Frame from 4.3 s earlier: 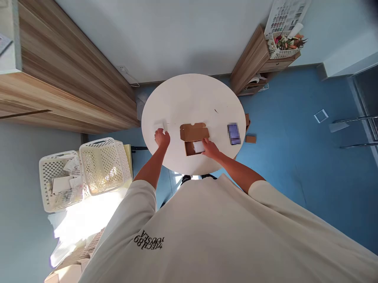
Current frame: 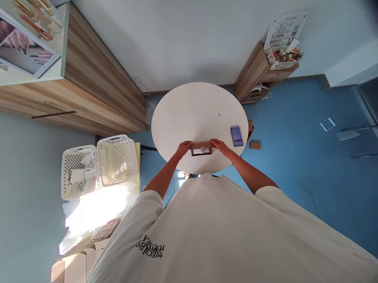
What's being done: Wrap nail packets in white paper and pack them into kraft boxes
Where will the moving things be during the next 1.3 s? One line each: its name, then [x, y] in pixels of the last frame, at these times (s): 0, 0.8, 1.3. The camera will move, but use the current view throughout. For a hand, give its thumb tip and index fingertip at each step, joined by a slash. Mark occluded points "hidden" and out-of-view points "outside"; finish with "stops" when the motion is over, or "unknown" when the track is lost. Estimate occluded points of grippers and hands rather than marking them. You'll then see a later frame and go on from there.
left hand: [193, 142]/[193, 144] [195, 156]/[191, 148] [197, 156]/[194, 147]
right hand: [211, 140]/[209, 141] [211, 155]/[210, 147] [209, 154]/[209, 147]

